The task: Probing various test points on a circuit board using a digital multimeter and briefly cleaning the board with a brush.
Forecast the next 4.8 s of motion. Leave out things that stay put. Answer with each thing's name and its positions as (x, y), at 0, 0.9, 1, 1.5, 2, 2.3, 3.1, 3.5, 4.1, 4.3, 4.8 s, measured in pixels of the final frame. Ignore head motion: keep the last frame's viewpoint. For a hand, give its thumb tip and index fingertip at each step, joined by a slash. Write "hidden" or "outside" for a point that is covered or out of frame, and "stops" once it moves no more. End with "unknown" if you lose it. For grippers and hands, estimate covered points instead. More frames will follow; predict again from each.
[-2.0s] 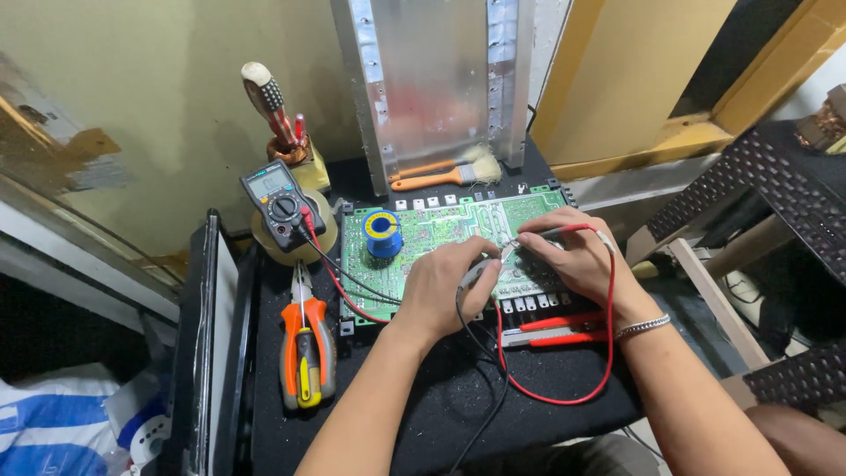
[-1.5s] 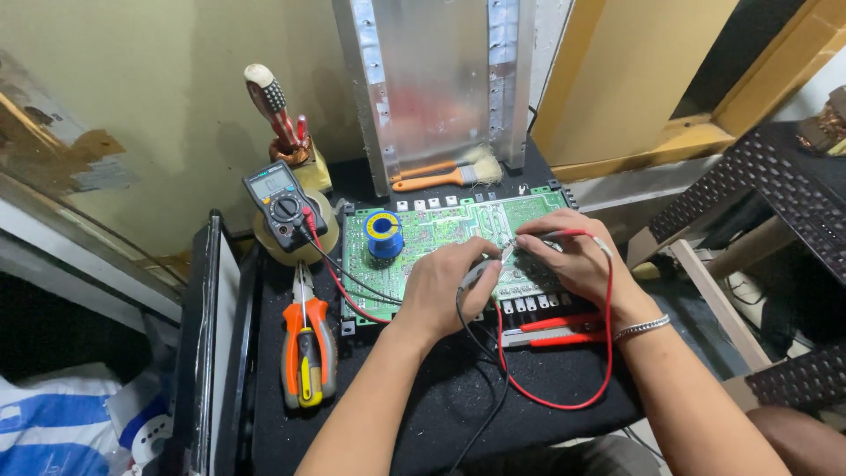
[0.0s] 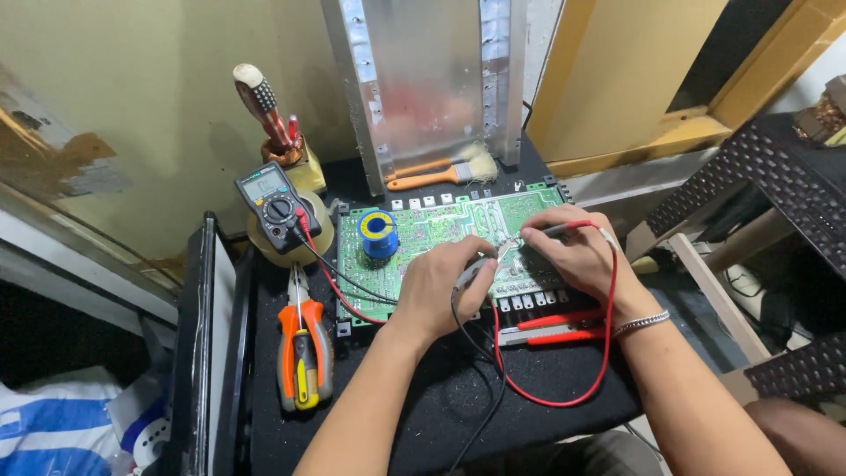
grey multimeter probe with black lead: (471, 271) (471, 272) (471, 273) (471, 274) (469, 274) (470, 273) (470, 274) (470, 274) (469, 273) (470, 272) (453, 265)
left hand: (491, 264)/(493, 258) (491, 265)/(494, 258) (491, 266)/(494, 257) (492, 267)/(494, 259) (493, 266)/(493, 259) (491, 266)/(493, 257) (493, 267)/(494, 259) (493, 268)/(494, 258) (491, 268)/(493, 259) (491, 266)/(492, 258) (477, 262)/(474, 264)

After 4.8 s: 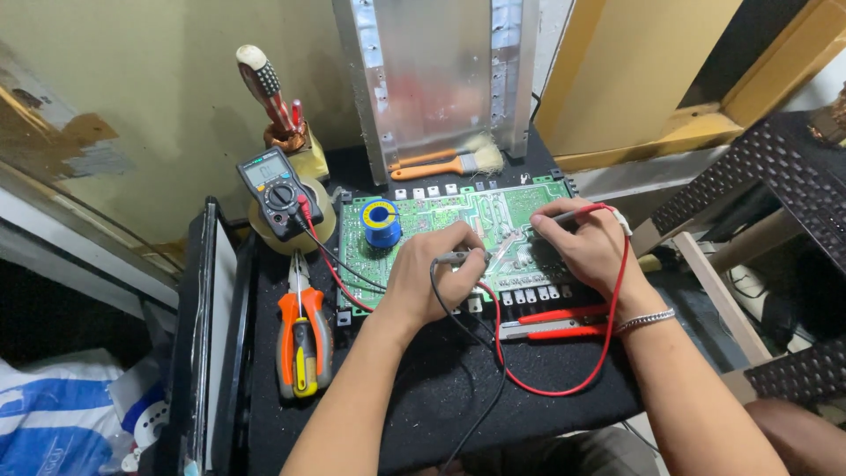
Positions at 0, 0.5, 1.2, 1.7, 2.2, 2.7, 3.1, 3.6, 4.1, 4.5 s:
grey multimeter probe with red lead: (563, 217) (553, 230) (577, 210) (574, 219) (561, 235) stops
left hand: (481, 254)/(478, 257) (483, 255)/(481, 256) (482, 245)/(488, 241) (482, 240)/(487, 244) stops
right hand: (535, 219)/(531, 217) (524, 237)/(519, 233) (548, 205)/(544, 209) (547, 214)/(543, 222) (533, 235)/(531, 243) stops

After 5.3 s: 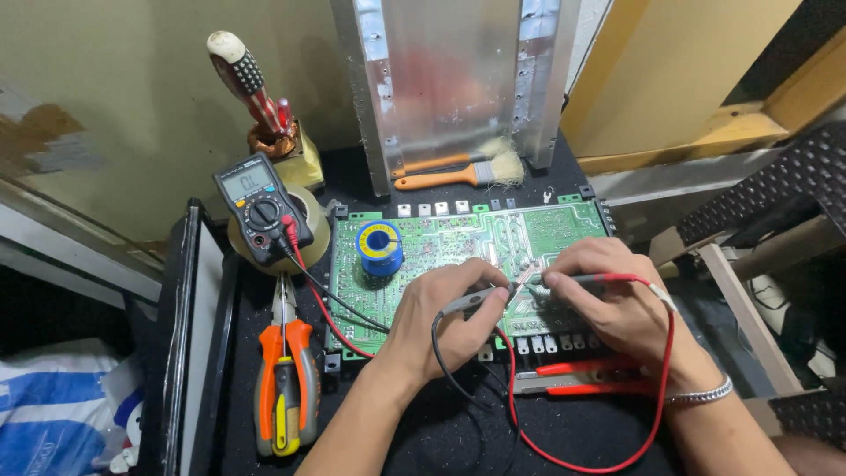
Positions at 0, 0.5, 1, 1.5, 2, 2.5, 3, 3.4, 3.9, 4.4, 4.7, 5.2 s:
grey multimeter probe with black lead: (469, 300) (468, 300) (468, 294) (467, 292) (466, 292) (460, 290) (420, 268) (432, 270) (447, 276) (470, 286) stops
grey multimeter probe with red lead: (586, 278) (584, 273) (584, 272) (585, 275) (586, 270) (589, 277) (557, 293) (577, 269) (612, 252) (590, 261) (597, 259) (598, 256)
left hand: (500, 291)/(507, 289) (500, 291)/(506, 287) (498, 284)/(507, 281) (497, 280)/(504, 282) (497, 278)/(504, 284) (493, 275)/(501, 281) (446, 240)/(464, 243) (458, 244)/(473, 249) (482, 262)/(487, 263) (499, 288)/(501, 275) stops
right hand: (548, 275)/(548, 286) (549, 272)/(549, 284) (551, 272)/(551, 285) (547, 275)/(546, 284) (555, 267)/(553, 277) (557, 271)/(541, 243) (542, 290)/(524, 268) (558, 266)/(541, 243) (579, 242)/(568, 233) (564, 256)/(553, 247) stops

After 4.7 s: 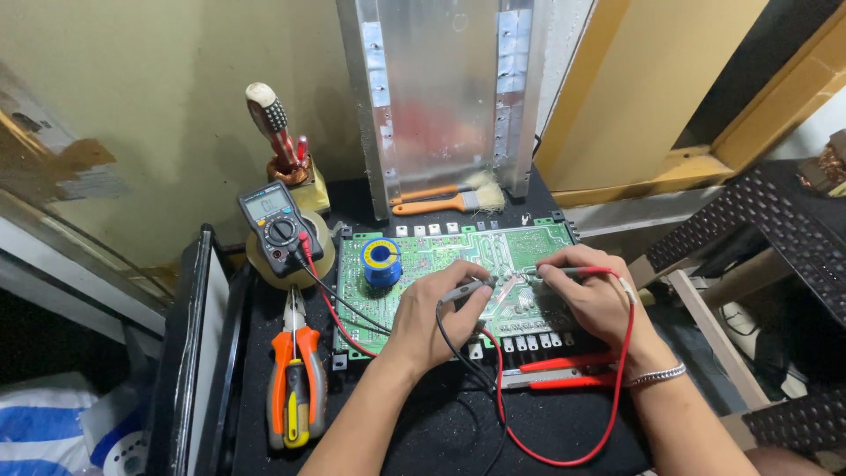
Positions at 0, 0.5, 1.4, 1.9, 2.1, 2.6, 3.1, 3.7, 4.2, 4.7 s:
grey multimeter probe with black lead: (463, 290) (465, 290) (466, 293) (464, 292) (464, 291) (466, 292) (465, 292) (466, 292) (450, 304) (427, 294)
grey multimeter probe with red lead: (568, 270) (570, 267) (569, 265) (568, 265) (568, 266) (569, 267) (568, 266) (575, 265) (462, 304) (438, 291)
red utility knife: (562, 373) (562, 373) (562, 373) (562, 373) (562, 373) (562, 373) (562, 373) (562, 373) (562, 373) (570, 394)
left hand: (486, 292)/(488, 282) (487, 294)/(489, 284) (488, 294)/(490, 285) (491, 295)/(491, 285) (491, 295)/(491, 285) (489, 294)/(491, 284) (489, 294)/(490, 284) (490, 295)/(491, 285) (497, 286)/(501, 278) (462, 269)/(472, 274)
right hand: (543, 268)/(537, 267) (540, 263)/(536, 264) (542, 258)/(536, 256) (541, 262)/(537, 260) (540, 264)/(535, 262) (542, 264)/(537, 263) (540, 266)/(536, 265) (547, 263)/(542, 257) (548, 316)/(532, 298) (553, 403)/(565, 393)

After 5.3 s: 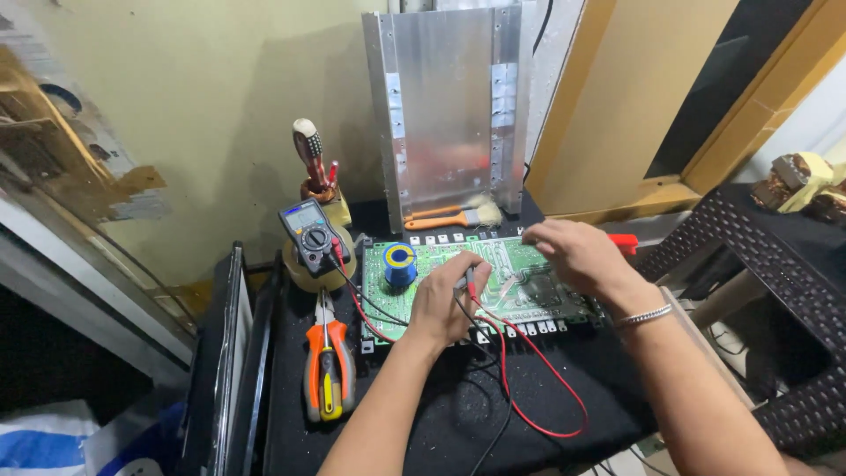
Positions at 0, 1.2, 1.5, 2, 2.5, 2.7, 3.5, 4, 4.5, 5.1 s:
red utility knife: (608, 243) (603, 259) (604, 264) stops
right hand: (539, 244)/(529, 240) (536, 270)/(535, 272) (528, 266)/(533, 270) stops

